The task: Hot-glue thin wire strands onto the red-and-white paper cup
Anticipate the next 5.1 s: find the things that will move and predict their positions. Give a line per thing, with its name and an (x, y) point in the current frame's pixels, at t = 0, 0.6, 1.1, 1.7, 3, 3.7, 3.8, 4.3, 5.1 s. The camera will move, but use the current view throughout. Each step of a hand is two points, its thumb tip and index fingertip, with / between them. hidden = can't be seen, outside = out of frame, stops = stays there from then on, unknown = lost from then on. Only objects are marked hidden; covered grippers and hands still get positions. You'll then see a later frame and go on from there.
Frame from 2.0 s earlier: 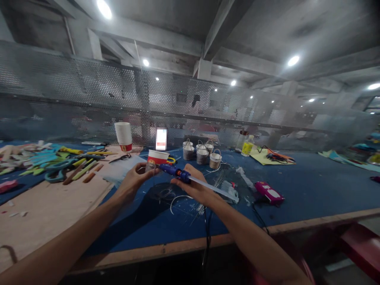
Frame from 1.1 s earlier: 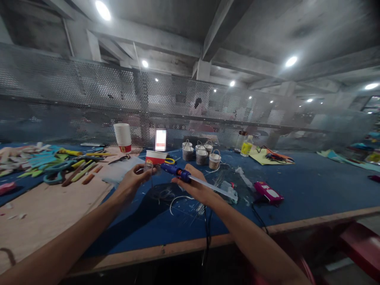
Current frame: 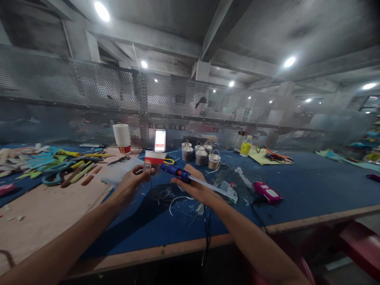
red-and-white paper cup: (154, 162) (153, 161) (153, 161) (149, 158) (155, 162) (155, 163) (156, 162) (158, 163) (161, 165)
thin brown strand: (160, 193) (159, 193) (158, 193) (157, 193) hidden (166, 170) (166, 170) (169, 170) (170, 171)
left hand: (156, 169)/(151, 167) (153, 166)/(152, 166) (150, 168)/(156, 165) (143, 161)/(152, 160) (159, 170)/(150, 165) (160, 170)/(150, 166) (160, 171)/(150, 166) (159, 172)/(153, 168) (160, 172)/(159, 169)
right hand: (173, 181)/(184, 182) (173, 179)/(185, 180) (174, 178)/(186, 178) (177, 174)/(183, 176) (174, 176)/(173, 169) (168, 169)/(168, 172) (169, 169)/(170, 171) stops

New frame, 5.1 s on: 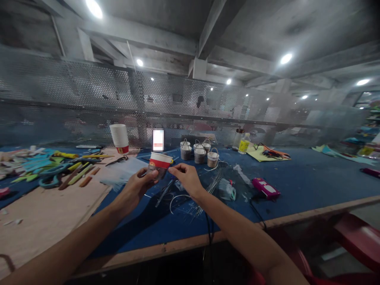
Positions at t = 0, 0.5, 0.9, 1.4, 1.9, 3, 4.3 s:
right hand: (168, 168)/(171, 173) (168, 167)/(173, 173) (168, 168)/(173, 173) (170, 167)/(173, 172) (170, 169)/(171, 172) (170, 168)/(170, 172) (183, 179)/(185, 173)

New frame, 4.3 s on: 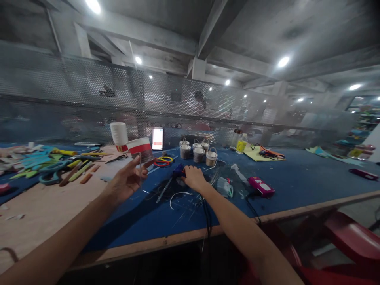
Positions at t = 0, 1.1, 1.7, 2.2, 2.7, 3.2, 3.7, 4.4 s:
red-and-white paper cup: hidden (150, 156) (150, 158) (154, 158) (157, 162) (153, 160) stops
blue hot glue gun: (179, 171) (182, 156) (193, 151) (205, 149) (216, 148) (179, 162) (178, 168) (177, 170)
thin brown strand: hidden (147, 180) (153, 187) (155, 191) (157, 191) stops
right hand: (182, 177)/(185, 172) (176, 162)/(182, 156) (185, 155)/(187, 154) unknown

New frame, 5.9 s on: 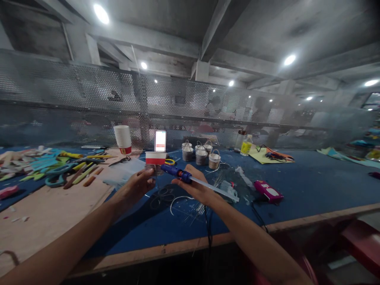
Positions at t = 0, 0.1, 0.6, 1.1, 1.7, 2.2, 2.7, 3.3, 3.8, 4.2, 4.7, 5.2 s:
blue hot glue gun: (178, 173) (178, 173) (180, 172) (180, 171) (180, 171) (181, 171) (180, 171) (178, 174) (186, 166) (201, 168) (199, 180) (208, 185)
right hand: (173, 181)/(183, 182) (173, 181)/(183, 182) (174, 181)/(184, 182) (175, 180)/(184, 181) (175, 180)/(183, 181) (175, 180)/(185, 181) (175, 180)/(185, 182) (172, 183)/(179, 183) (180, 174)/(180, 172) (204, 177)/(204, 167) (205, 185)/(203, 177) (165, 181)/(168, 175)

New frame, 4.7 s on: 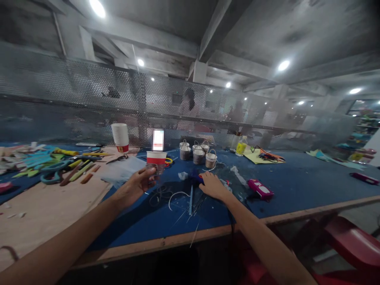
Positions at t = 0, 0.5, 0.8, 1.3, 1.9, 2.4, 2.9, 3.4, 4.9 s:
blue hot glue gun: (197, 178) (205, 181) stops
thin brown strand: (159, 192) (159, 188) (163, 179) (168, 167) (170, 168) stops
left hand: (157, 170)/(157, 168) (158, 170)/(156, 163) (157, 169)/(156, 163) (159, 170)/(160, 165) (157, 169)/(162, 165) (156, 170)/(163, 165) (157, 170)/(166, 165) (156, 169)/(166, 167) (163, 173)/(165, 170)
right hand: (201, 184)/(200, 176) (164, 178)/(166, 173) (162, 170)/(164, 175) (171, 162)/(170, 168) (172, 165)/(171, 171) (172, 166)/(173, 171) (172, 167)/(172, 172) (172, 167)/(172, 172) (171, 169)/(174, 175)

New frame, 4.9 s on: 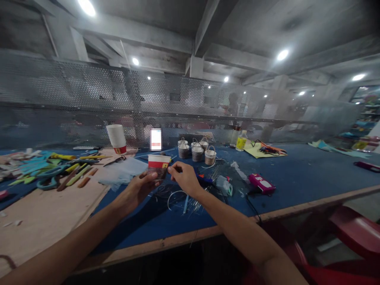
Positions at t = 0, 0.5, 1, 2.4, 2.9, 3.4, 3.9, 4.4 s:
red-and-white paper cup: (158, 167) (155, 164) (155, 164) (159, 168) (155, 167) (150, 165) stops
blue hot glue gun: (203, 180) (203, 180) (203, 180) (203, 180) (203, 180) (203, 180) (196, 175) (199, 162)
thin brown strand: (167, 170) (165, 169) (162, 173) (165, 172) (161, 175) (158, 186) (160, 190) (160, 190)
left hand: (159, 173)/(162, 169) (155, 170)/(161, 167) (154, 169)/(161, 165) (158, 171)/(165, 169) (159, 173)/(158, 169) (156, 173)/(154, 167) (155, 173)/(152, 168) (155, 173)/(152, 170)
right hand: (169, 168)/(171, 174) (167, 166)/(168, 170) (162, 173)/(163, 174) (166, 168)/(169, 170) (160, 174)/(163, 175) (173, 168)/(172, 168) (200, 182)/(200, 173) (201, 167)/(200, 161)

